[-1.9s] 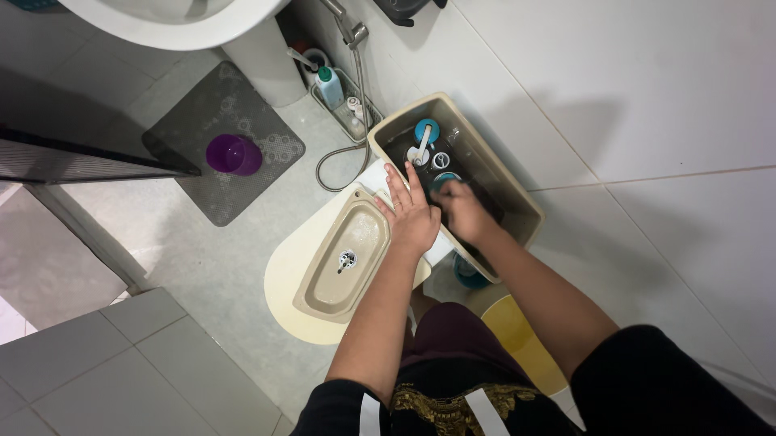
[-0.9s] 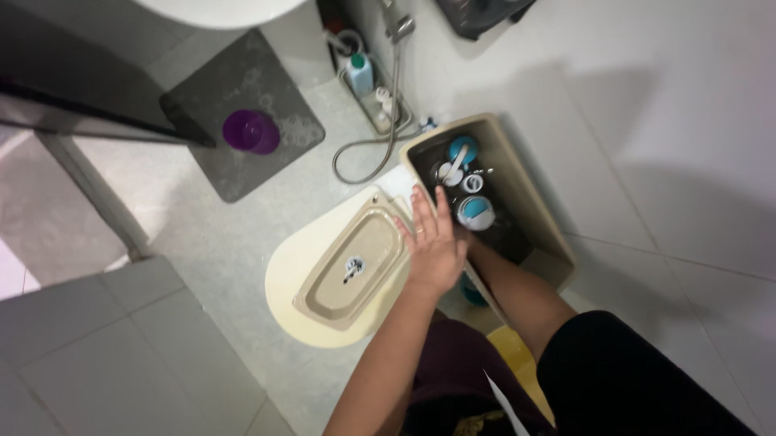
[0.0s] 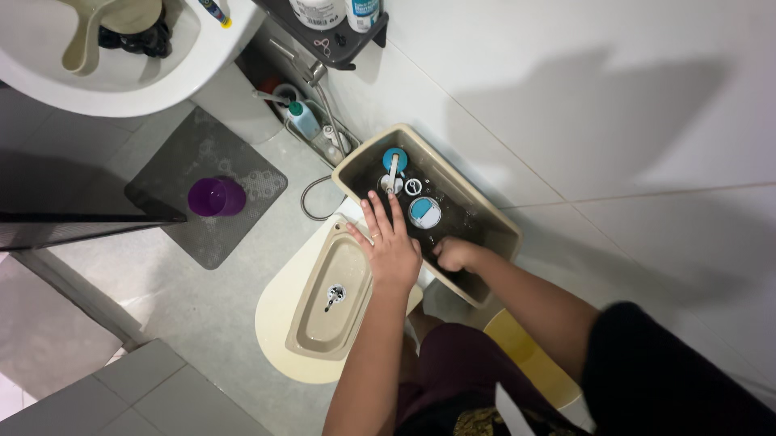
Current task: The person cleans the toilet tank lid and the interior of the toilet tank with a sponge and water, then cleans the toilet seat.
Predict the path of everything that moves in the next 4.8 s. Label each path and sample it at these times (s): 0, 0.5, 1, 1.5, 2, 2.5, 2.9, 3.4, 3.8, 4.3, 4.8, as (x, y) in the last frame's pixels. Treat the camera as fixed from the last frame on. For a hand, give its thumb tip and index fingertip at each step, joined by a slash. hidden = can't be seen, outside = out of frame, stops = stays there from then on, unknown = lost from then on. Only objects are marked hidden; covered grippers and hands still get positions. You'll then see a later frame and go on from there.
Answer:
green scouring sponge: hidden hidden hidden hidden hidden (520, 228) (511, 213) (506, 226) (511, 227) (499, 208) (399, 123)
right hand: (448, 264)/(434, 255) (470, 278)/(455, 277) (469, 246)/(469, 239) (460, 274)/(460, 276) (499, 273)/(498, 260) (517, 235)/(525, 219) (514, 213)/(512, 209) (506, 236)/(514, 222) (519, 239)/(522, 220) (508, 240)/(513, 209) (402, 134)/(404, 124)

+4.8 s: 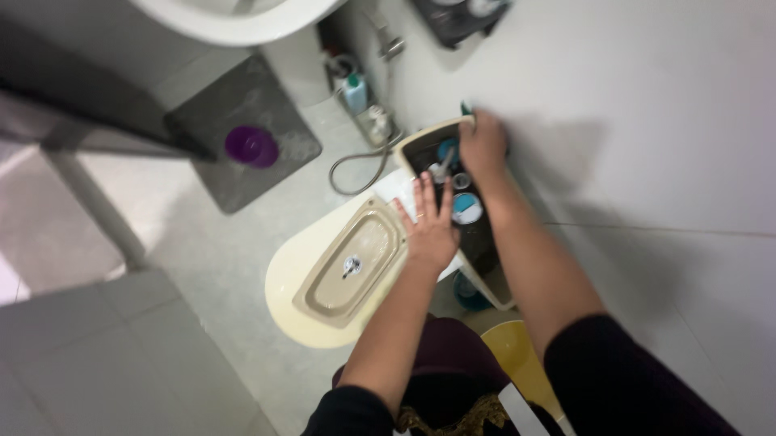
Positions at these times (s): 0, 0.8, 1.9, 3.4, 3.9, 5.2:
white toilet tank lid: (352, 264) (334, 246) (362, 242) (340, 250) (329, 283) (336, 228)
green scouring sponge: (467, 111) (309, 198) (395, 201) (311, 244) (354, 213) (416, 217)
left hand: (453, 228)/(446, 179) (334, 283)/(317, 279) (332, 282)/(320, 275) (319, 279)/(301, 267) (287, 340)/(265, 327) (334, 329)/(335, 295)
right hand: (468, 122)/(471, 114) (324, 194)/(309, 189) (399, 191)/(398, 185) (318, 261)/(299, 258) (363, 206)/(355, 206) (387, 260)/(418, 222)

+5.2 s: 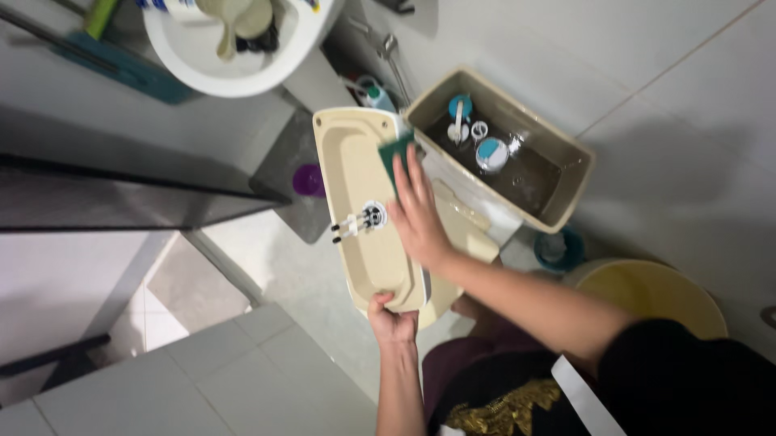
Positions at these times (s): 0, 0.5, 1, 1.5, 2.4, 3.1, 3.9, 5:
white toilet tank lid: (367, 212) (377, 207) (395, 240) (401, 258) (399, 287) (378, 252) (378, 251) (507, 119)
green scouring sponge: (398, 157) (417, 163) (391, 259) (400, 309) hidden hidden (439, 234) (441, 206)
left hand: (388, 293)/(384, 268) (386, 299)/(380, 273) (399, 320)/(396, 308) (403, 331)/(401, 317) (350, 317)/(364, 302) (358, 262)/(364, 245) (384, 276)/(367, 267) (483, 123)/(480, 131)
right hand: (389, 203)/(399, 160) (406, 213)/(419, 164) (418, 287)/(404, 270) (426, 316)/(413, 318) (405, 316)/(397, 300) (398, 237)/(373, 203) (445, 217)/(439, 216) (577, 105)/(581, 116)

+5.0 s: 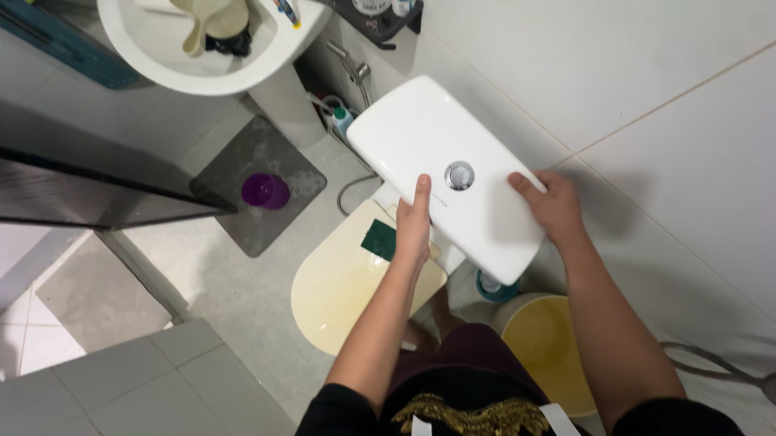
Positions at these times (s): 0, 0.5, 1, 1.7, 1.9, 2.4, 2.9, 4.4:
white toilet tank lid: (449, 176) (467, 163) (479, 161) (477, 161) (468, 166) (441, 178) (457, 164) (468, 176)
left hand: (424, 178)/(425, 180) (434, 179)/(432, 194) (428, 185)/(424, 201) (432, 184)/(423, 208) (434, 185)/(424, 210) (444, 186)/(432, 213) (442, 186)/(436, 216) (437, 189)/(429, 214)

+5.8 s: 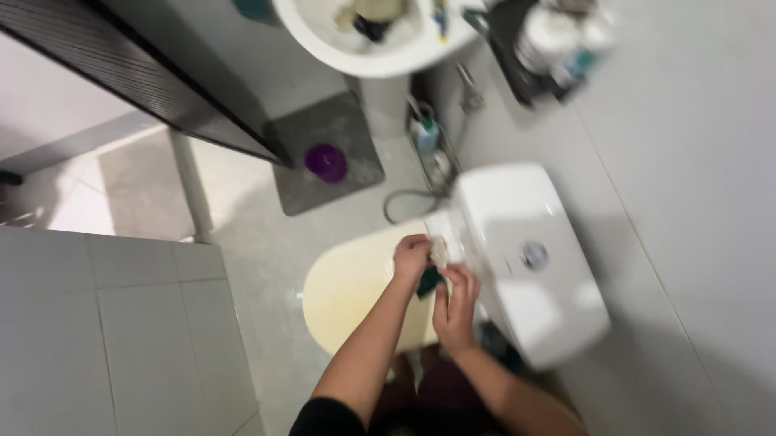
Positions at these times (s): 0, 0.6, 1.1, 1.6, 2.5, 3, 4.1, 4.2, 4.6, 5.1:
green scouring sponge: (429, 281) (399, 242) (362, 65) (356, 40) (365, 69) (349, 101) (340, 289) (341, 292) (369, 303) (368, 281)
cream plastic water dipper: (373, 10) (373, 10) (373, 10) outside outside (296, 26) (349, 274) (350, 279) (390, 298) (385, 279)
left hand: (430, 240)/(430, 235) (375, 194)/(375, 190) (309, 45)/(281, 46) (321, 40)/(330, 44) (311, 33)/(323, 46) (281, 91)/(295, 100) (296, 352)/(313, 337) (305, 361)/(316, 344) (349, 353)/(351, 342) (368, 330)/(368, 319)
right hand: (441, 287)/(442, 273) (392, 268)/(400, 258) (362, 89)/(364, 75) (361, 49)/(366, 31) (370, 80)/(373, 65) (360, 95)/(362, 75) (356, 316)/(334, 300) (355, 316)/(335, 300) (378, 325)/(366, 303) (379, 289)/(375, 277)

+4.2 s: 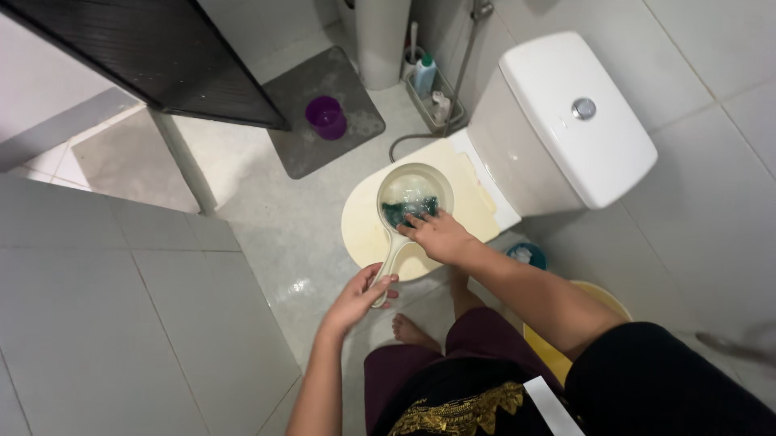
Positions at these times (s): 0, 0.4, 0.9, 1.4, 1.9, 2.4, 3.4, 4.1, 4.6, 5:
green scouring sponge: (409, 212) (430, 230) (421, 211) (424, 174) (424, 174) (413, 187) (449, 148) (461, 183) (462, 200) (448, 153)
cream plastic water dipper: (413, 200) (451, 221) (441, 197) (428, 174) (433, 173) (432, 171) (427, 162) (427, 162) (426, 160) (428, 156)
left hand: (390, 277)/(391, 267) (425, 275)/(421, 266) (434, 256)/(429, 248) (431, 230)/(427, 224) (434, 228)/(429, 221) (428, 225)/(424, 219) (430, 217)/(427, 211) stops
right hand: (426, 236)/(400, 224) (443, 250)/(422, 234) (432, 220)/(426, 209) (470, 187)/(475, 181) (450, 148)/(449, 154) (415, 195)/(410, 192) (447, 162)/(451, 165) (458, 190)/(467, 183) (467, 202)/(474, 199) (455, 161)/(452, 158)

